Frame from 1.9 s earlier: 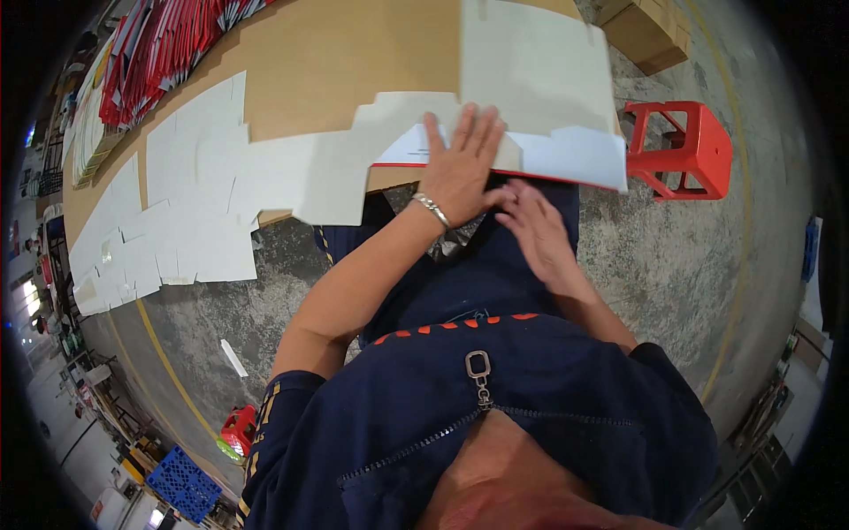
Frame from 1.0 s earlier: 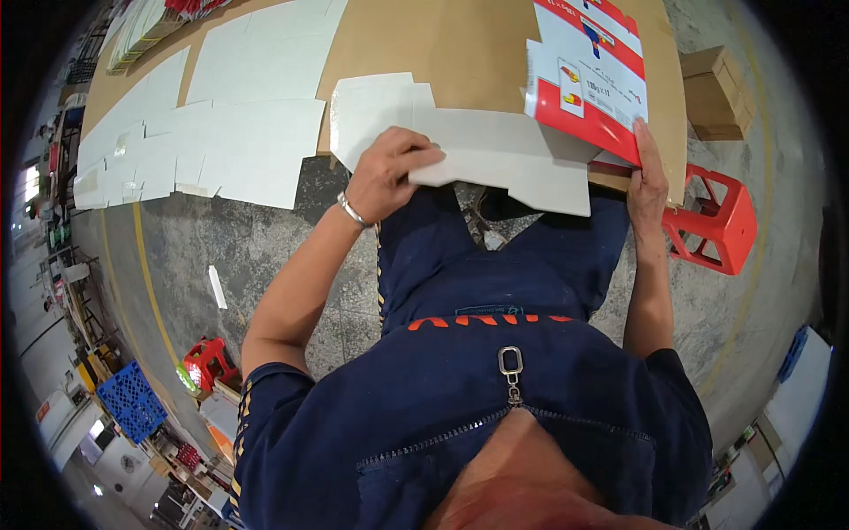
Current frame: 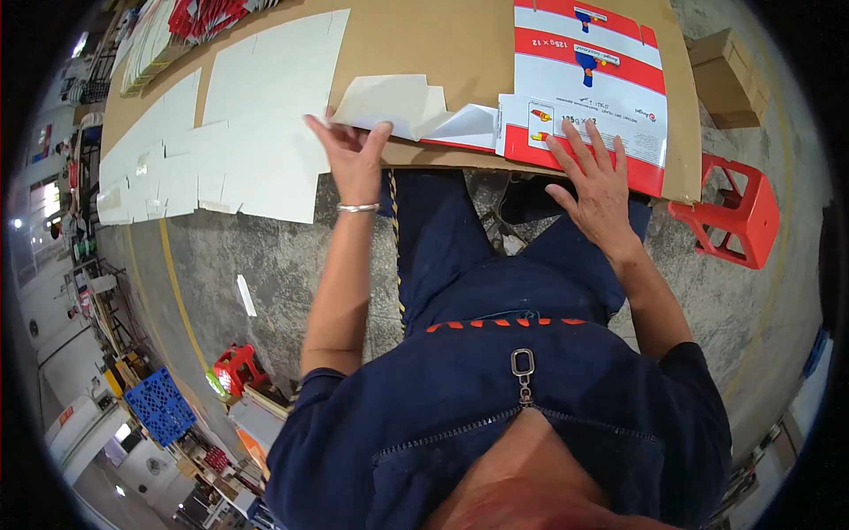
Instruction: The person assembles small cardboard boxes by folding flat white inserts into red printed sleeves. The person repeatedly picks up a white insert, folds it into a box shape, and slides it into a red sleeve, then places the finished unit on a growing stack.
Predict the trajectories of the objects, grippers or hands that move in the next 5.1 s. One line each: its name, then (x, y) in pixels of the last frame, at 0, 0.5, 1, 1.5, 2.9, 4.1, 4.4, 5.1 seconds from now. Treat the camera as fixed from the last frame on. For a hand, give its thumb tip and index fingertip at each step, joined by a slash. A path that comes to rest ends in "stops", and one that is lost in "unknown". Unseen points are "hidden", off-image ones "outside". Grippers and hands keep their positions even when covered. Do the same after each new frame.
red and white carton blank: (557, 109) (593, 104) (599, 103) (595, 103) outside hidden hidden hidden
red and white carton blank: (259, 139) (259, 139) (259, 139) (259, 139) (289, 103) (560, 137) (587, 141) (616, 147)
left hand: (388, 124)/(322, 108) (471, 149)/(484, 104) (490, 149)/(497, 106) (511, 119)/(484, 63) (352, 188)/(349, 159) (437, 163)/(450, 145) (488, 135)/(488, 115) (598, 206)/(614, 145)

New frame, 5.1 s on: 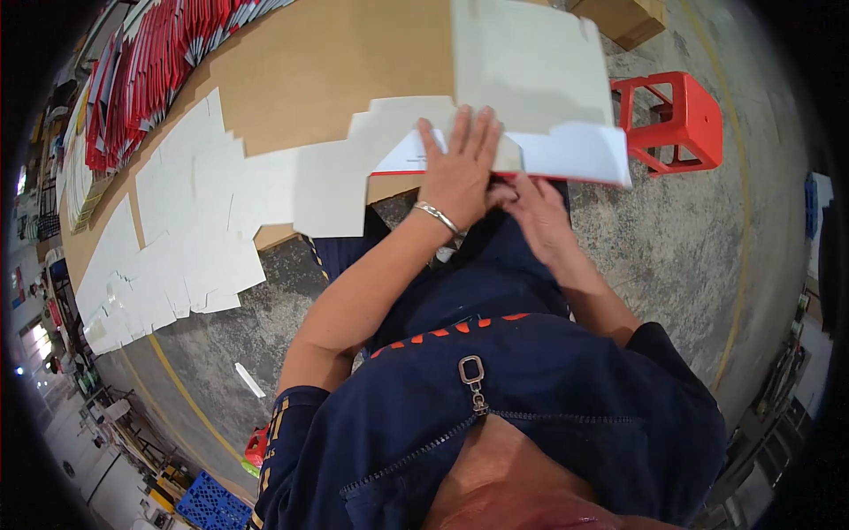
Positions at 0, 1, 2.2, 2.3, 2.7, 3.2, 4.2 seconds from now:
red and white carton blank: (491, 123) (442, 129) (435, 103) (436, 102) (444, 101) (447, 105) outside
left hand: (503, 187)/(492, 121) (335, 192)/(334, 179) (315, 168)/(292, 141) (345, 174)/(332, 133) (395, 177)/(389, 133) (396, 177)/(389, 136) (290, 274)/(246, 240)
right hand: (525, 171)/(517, 169) (560, 125)/(531, 86) (480, 165)/(439, 145) (489, 153)/(437, 137) (482, 161)/(434, 142) (486, 174)/(438, 154) outside

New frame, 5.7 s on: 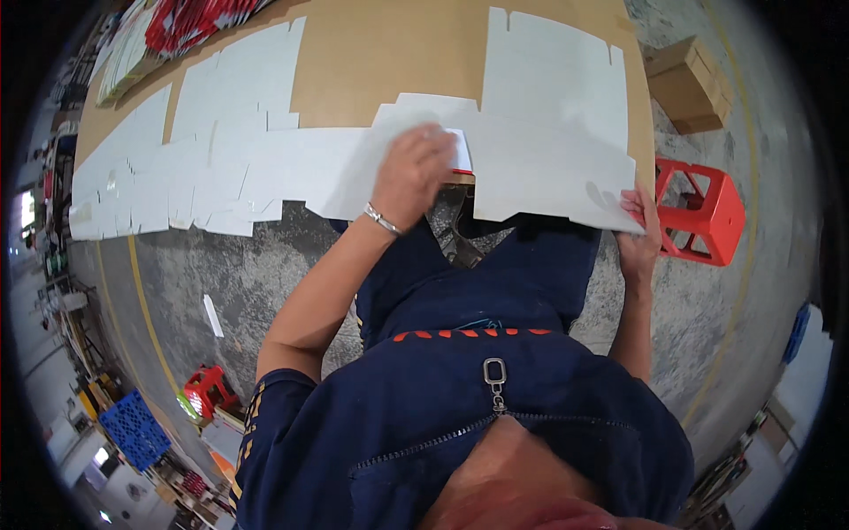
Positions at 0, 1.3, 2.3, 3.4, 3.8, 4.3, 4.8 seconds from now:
red and white carton blank: (517, 146) (494, 134) (509, 116) (527, 112) (525, 113) (526, 115) (566, 97)
left hand: (447, 170)/(455, 149) (394, 230)/(404, 179) (390, 193)/(380, 122) (436, 167)/(451, 122) (444, 161)/(454, 123) (459, 138)/(453, 84) (494, 208)/(477, 135)
right hand: (614, 217)/(636, 182) (593, 166)/(576, 131) (489, 193)/(482, 145) (535, 175)/(494, 142) (523, 184)/(488, 153) (527, 185)/(491, 155) (580, 206)/(572, 197)

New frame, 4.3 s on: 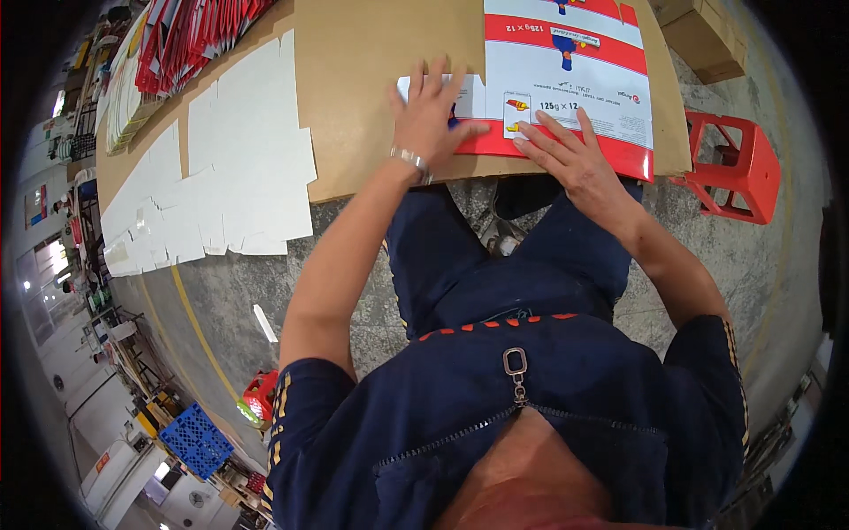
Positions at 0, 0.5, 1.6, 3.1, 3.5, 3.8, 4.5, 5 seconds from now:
red and white carton blank: (548, 95) (585, 67) outside hidden hidden hidden hidden hidden
red and white carton blank: (241, 172) (241, 172) (290, 161) (547, 101) (635, 149) (618, 150) (608, 143) (608, 122)
left hand: (482, 124)/(464, 69) (529, 198)/(499, 122) (349, 229)/(354, 202) (539, 129)/(532, 94) (611, 226)/(633, 157) (601, 236)/(613, 162) (473, 152)/(476, 142) (496, 202)/(496, 121)
right hand: (560, 165)/(518, 139) (617, 181)/(608, 171) (410, 164)/(374, 149) (660, 151)/(697, 132) (634, 192)/(623, 179) (669, 174)/(676, 150) (685, 167)/(681, 123) (584, 185)/(577, 143)

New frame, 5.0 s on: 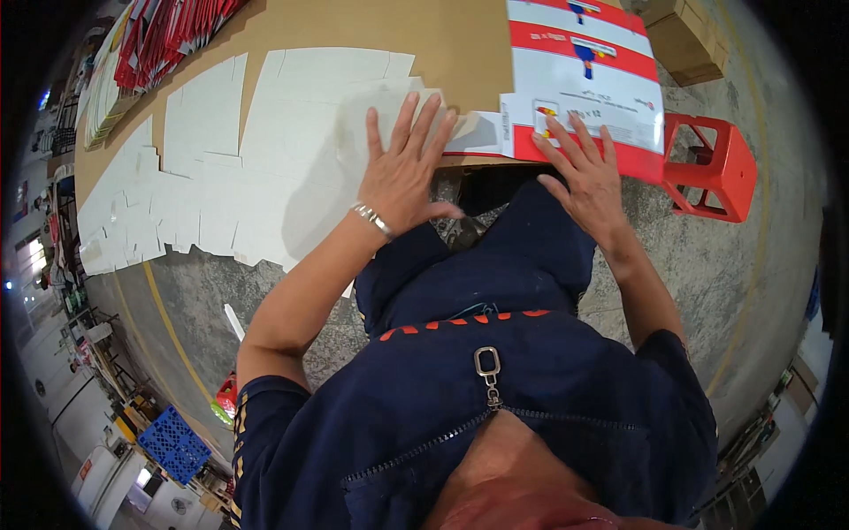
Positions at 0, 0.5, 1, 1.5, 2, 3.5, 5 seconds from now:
red and white carton blank: (560, 109) (575, 117) (594, 108) (590, 111) (588, 110) outside outside
red and white carton blank: (302, 172) (302, 172) (302, 172) (302, 172) (302, 172) (263, 150) (267, 151)
left hand: (451, 193)/(449, 112) (418, 106)/(368, 83) (475, 137)/(503, 92) (507, 148)/(522, 103) (526, 123)/(519, 66) (347, 277)/(336, 233) (309, 234)/(303, 217)
right hand: (543, 176)/(534, 133) (554, 180)/(552, 141) (595, 166)/(560, 132) (584, 183)/(551, 146) (567, 185)/(553, 153) (372, 182)/(317, 152) (339, 243)/(317, 192)

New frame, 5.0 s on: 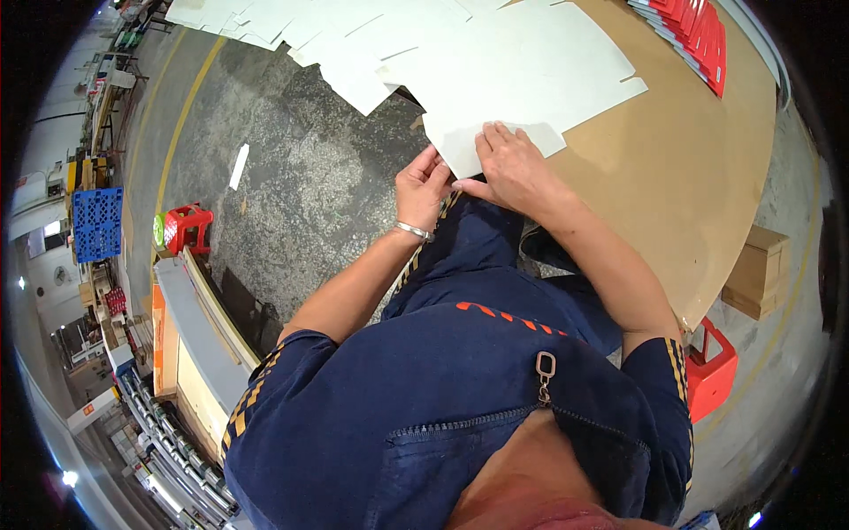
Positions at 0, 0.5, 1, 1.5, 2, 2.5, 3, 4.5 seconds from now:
red and white carton blank: (504, 73) (501, 75) (501, 78) (502, 78) (503, 78) (509, 70) outside (674, 241)
red and white carton blank: (403, 12) (403, 12) (403, 12) (403, 12) (403, 12) (403, 12) (462, 92) (553, 83)
left hand: (444, 157)/(447, 141) (439, 155)/(449, 145) (438, 152)/(453, 142) (462, 174)/(459, 141) (456, 169)/(462, 142) (457, 159)/(465, 156) (456, 142)/(467, 145) (652, 254)/(667, 241)
right hand: (463, 188)/(485, 136) (463, 181)/(486, 147) (474, 181)/(483, 143) (480, 175)/(484, 143) (477, 178)/(490, 146) (474, 181)/(486, 143) (648, 104)/(641, 63) (686, 331)/(710, 347)

